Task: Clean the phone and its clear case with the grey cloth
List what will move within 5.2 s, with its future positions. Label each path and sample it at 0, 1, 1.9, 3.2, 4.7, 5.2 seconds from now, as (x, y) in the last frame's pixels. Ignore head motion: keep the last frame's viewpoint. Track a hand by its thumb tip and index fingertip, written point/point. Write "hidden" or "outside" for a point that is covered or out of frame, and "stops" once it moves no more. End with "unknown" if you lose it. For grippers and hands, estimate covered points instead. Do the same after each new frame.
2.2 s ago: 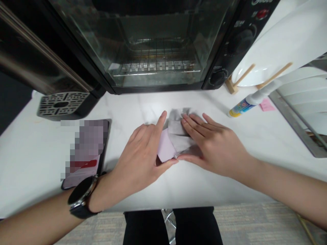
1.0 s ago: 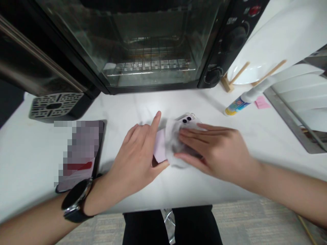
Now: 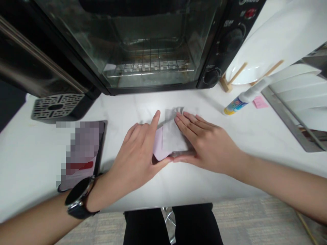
grey cloth: (180, 132) (172, 153) (190, 134) (172, 152) hidden (170, 152)
left hand: (172, 155)/(160, 112) (155, 153)/(161, 113) (170, 153)/(160, 112) (158, 152)/(159, 113) (168, 153)/(160, 113) (158, 152)/(160, 113)
right hand: (172, 161)/(177, 119) (172, 187)/(162, 164) (181, 140)/(184, 128) (171, 184)/(162, 169) unknown

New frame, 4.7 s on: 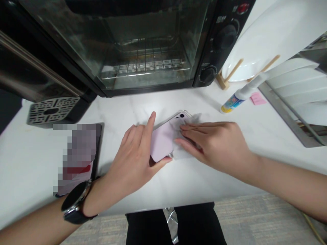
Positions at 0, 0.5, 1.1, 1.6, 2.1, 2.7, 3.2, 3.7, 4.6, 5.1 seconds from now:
grey cloth: hidden (167, 153) (169, 134) (183, 126) (176, 136) (167, 148) (168, 138) (182, 133) (176, 130) (183, 137)
left hand: (166, 154)/(155, 113) (156, 153)/(155, 114) (168, 154)/(156, 114) (169, 154)/(154, 113) (159, 154)/(154, 114) (159, 154)/(154, 114) (165, 154)/(154, 113) (170, 157)/(155, 112) (173, 163)/(158, 117) (176, 166)/(158, 117)

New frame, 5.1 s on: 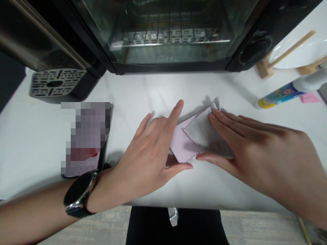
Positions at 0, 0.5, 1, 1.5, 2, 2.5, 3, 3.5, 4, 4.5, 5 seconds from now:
lilac smartphone: (193, 133) (196, 131) (195, 134) (194, 134) (196, 130) (197, 133) (191, 137) (192, 140) (199, 125) (195, 125) (198, 130)
grey cloth: (209, 132) (192, 141) (212, 133) (206, 124) (194, 151) (191, 143) (199, 128) (203, 135) (193, 148) (207, 149) (258, 149)
left hand: (196, 164)/(186, 102) (187, 159)/(184, 102) (190, 162)/(186, 125) (188, 162)/(182, 146) (184, 158)/(184, 131) (188, 162)/(186, 126) (185, 157)/(188, 119) (181, 155)/(189, 111) (175, 152)/(188, 110) (175, 151)/(177, 115) (182, 151)/(181, 121)
right hand: (204, 153)/(215, 115) (190, 196)/(179, 139) (208, 139)/(218, 116) (208, 131)/(206, 106) (201, 173)/(189, 145) (189, 194)/(177, 136) (187, 181)/(190, 119) (180, 184)/(190, 121) (182, 195)/(185, 131) (186, 188)/(188, 141) (283, 146)/(253, 142)

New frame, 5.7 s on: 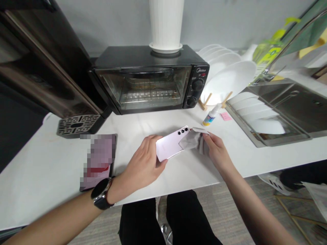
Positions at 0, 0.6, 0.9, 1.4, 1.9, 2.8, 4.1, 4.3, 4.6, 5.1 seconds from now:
lilac smartphone: (173, 143) (176, 147) stops
grey cloth: (196, 141) (232, 137) (179, 144) (181, 143) (164, 157) (177, 146) (159, 163) (165, 157) (176, 147) (181, 142)
left hand: (163, 158)/(164, 139) (163, 157)/(160, 150) (168, 159)/(165, 155) (168, 160)/(164, 162) unknown
right hand: (203, 132)/(197, 139) (249, 136)/(234, 129) (185, 149)/(177, 136) (172, 158)/(177, 133) (157, 177)/(162, 146) (167, 168)/(176, 135) (164, 186)/(159, 152) (172, 174)/(165, 147) (172, 172)/(171, 138) (176, 159)/(176, 134)

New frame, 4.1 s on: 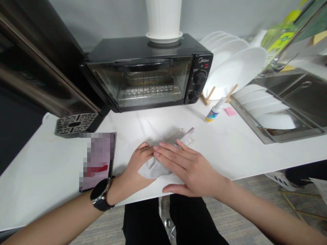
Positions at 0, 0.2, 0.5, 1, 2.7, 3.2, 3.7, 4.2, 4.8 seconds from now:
lilac smartphone: (175, 144) (173, 144) (173, 147) (174, 146) (174, 147) (175, 144) (175, 144) (175, 145) (171, 151)
grey cloth: (158, 163) (165, 157) (176, 146) (182, 140) (185, 139) (161, 153) (159, 163) (164, 154) (172, 146)
left hand: (167, 163)/(161, 167) (167, 162)/(162, 165) (167, 158)/(164, 160) (168, 159)/(163, 161) (169, 158)/(164, 160) (164, 158)/(164, 158) (162, 156)/(162, 159) (164, 156)/(162, 162) (167, 158)/(163, 161)
right hand: (165, 187)/(158, 152) (172, 174)/(165, 146) (173, 172)/(171, 137) (177, 158)/(176, 131) (177, 132)/(168, 125) (158, 149)/(151, 137) (148, 157)/(144, 142) (158, 144)/(156, 140) (164, 139)/(159, 137)

